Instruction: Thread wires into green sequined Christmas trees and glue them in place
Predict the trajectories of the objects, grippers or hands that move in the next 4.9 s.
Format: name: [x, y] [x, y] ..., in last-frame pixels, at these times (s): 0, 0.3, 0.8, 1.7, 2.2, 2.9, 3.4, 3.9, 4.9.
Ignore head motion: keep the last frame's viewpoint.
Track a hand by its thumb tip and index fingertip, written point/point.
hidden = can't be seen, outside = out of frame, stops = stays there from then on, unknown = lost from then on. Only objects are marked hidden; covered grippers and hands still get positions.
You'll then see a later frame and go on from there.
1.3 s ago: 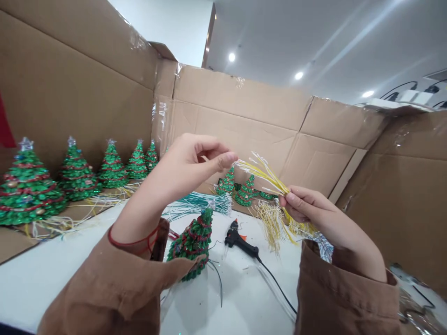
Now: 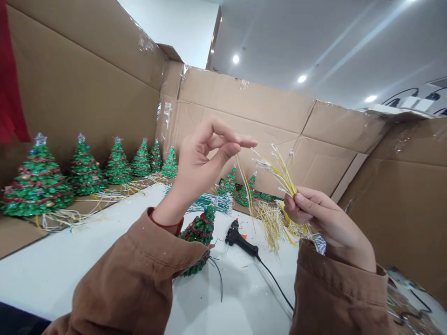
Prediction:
bundle of yellow and white wires: [289, 187] [284, 187] [278, 191] [288, 184] [299, 183] [281, 182] [282, 184] [300, 179] [321, 172]
left hand: [247, 147]/[241, 147] [253, 154]/[246, 154] [244, 145]/[235, 147] [264, 160]/[265, 146] [209, 116]/[199, 118] [255, 157]/[252, 155] [247, 147]/[241, 148] [141, 106]/[132, 104] unknown
right hand: [293, 195]/[292, 212] [288, 195]/[288, 212] [282, 199]/[283, 216] [291, 189]/[291, 207] [301, 189]/[301, 204] [285, 189]/[285, 207] [287, 191]/[287, 209] [303, 186]/[302, 202] [317, 173]/[313, 185]

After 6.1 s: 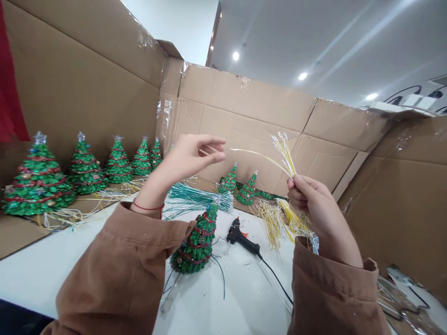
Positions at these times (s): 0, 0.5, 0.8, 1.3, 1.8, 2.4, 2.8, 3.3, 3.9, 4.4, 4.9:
bundle of yellow and white wires: [292, 170] [289, 173] [295, 168] [263, 176] [295, 168] [281, 174] [269, 175] [264, 178] [304, 171] [282, 175] [278, 178]
left hand: [225, 155]/[225, 147] [190, 112]/[186, 117] [237, 154]/[235, 148] [268, 171]/[258, 170] [231, 140]/[227, 141] [246, 155]/[242, 155] [249, 155]/[243, 154] [252, 154]/[244, 152] [234, 138]/[227, 138] [246, 154]/[242, 154] [244, 154]/[242, 152]
right hand: [291, 176]/[292, 189] [289, 177]/[287, 191] [295, 175]/[290, 188] [265, 182]/[262, 199] [296, 176]/[290, 190] [283, 181]/[277, 198] [272, 183]/[268, 200] [266, 185]/[267, 205] [304, 178]/[303, 191] [285, 183]/[281, 200] [282, 186]/[279, 204]

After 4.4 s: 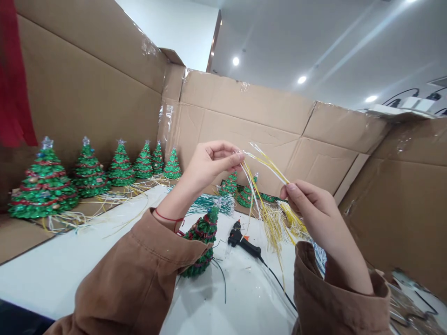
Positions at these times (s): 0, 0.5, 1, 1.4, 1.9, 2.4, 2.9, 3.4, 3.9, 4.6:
bundle of yellow and white wires: [282, 178] [278, 180] [274, 182] [292, 178] [298, 177] [290, 178] [267, 178] [261, 177] [254, 166] [253, 169]
left hand: [247, 158]/[242, 158] [244, 158]/[243, 156] [241, 155]/[239, 156] [169, 117]/[167, 117] [146, 146]/[145, 147] [161, 177]/[151, 164] [248, 158]/[245, 177] [234, 156]/[234, 166] [209, 134]/[210, 142] [205, 137]/[208, 143]
right hand: [285, 186]/[282, 202] [283, 188]/[280, 206] [281, 190]/[281, 209] [297, 186]/[295, 204] [302, 185]/[299, 202] [294, 185]/[292, 202] [275, 189]/[273, 206] [274, 191]/[272, 204] [281, 190]/[280, 205] [282, 193]/[281, 207]

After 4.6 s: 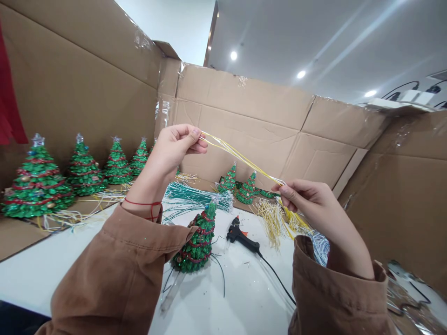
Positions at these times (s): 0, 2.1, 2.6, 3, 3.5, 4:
yellow and white LED wire pair: hidden hidden hidden [249, 240] [257, 227] [239, 163]
right hand: [280, 189]/[278, 203] [285, 183]/[285, 183] [248, 228]/[229, 223] [262, 195]/[259, 209] [254, 210]/[255, 215] [248, 219]/[252, 223]

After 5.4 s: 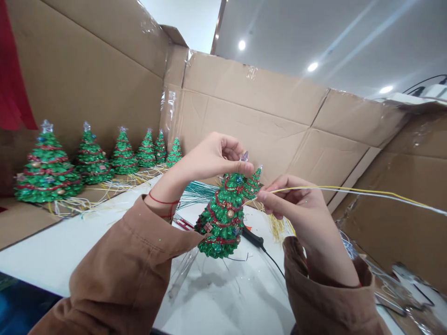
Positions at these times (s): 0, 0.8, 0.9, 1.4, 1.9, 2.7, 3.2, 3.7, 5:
yellow and white LED wire pair: [349, 190] [338, 191] [339, 194] [334, 188] [305, 229] [291, 172] [272, 183] [262, 185] hidden
green Christmas tree with red garland: [224, 214] [228, 214] [227, 213] [226, 213] [229, 209] [224, 214] [229, 210] [228, 212] [232, 218]
left hand: [255, 172]/[244, 167] [258, 158]/[246, 157] [260, 160]/[247, 158] [261, 163]/[247, 161] [261, 151]/[242, 153] [265, 159]/[247, 157] [259, 153]/[243, 153] [262, 156]/[245, 156] [260, 151]/[245, 157]
right hand: [256, 194]/[267, 200] [255, 191]/[266, 197] [252, 192]/[261, 198] [243, 199]/[249, 204] [242, 210]/[252, 200] [266, 178]/[266, 183] [270, 189]/[269, 178] [268, 185]/[266, 183] [248, 195]/[251, 199]

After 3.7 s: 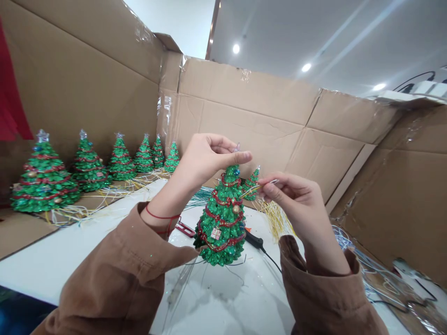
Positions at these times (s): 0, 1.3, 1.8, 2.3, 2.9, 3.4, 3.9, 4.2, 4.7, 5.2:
green Christmas tree with red garland: [223, 216] [227, 222] [214, 205] [210, 204] stops
black and orange hot glue gun: [251, 238] [251, 238] [251, 238] [258, 232] hidden [276, 209] [279, 209] [281, 211] [282, 213] [285, 214]
left hand: [256, 158]/[239, 158] [254, 154]/[240, 159] [225, 131]/[221, 141] [217, 125]/[216, 137] [222, 129]/[217, 142] [223, 128]/[216, 143] stops
right hand: [263, 186]/[261, 185] [244, 197]/[247, 201] [254, 235]/[256, 219] unknown

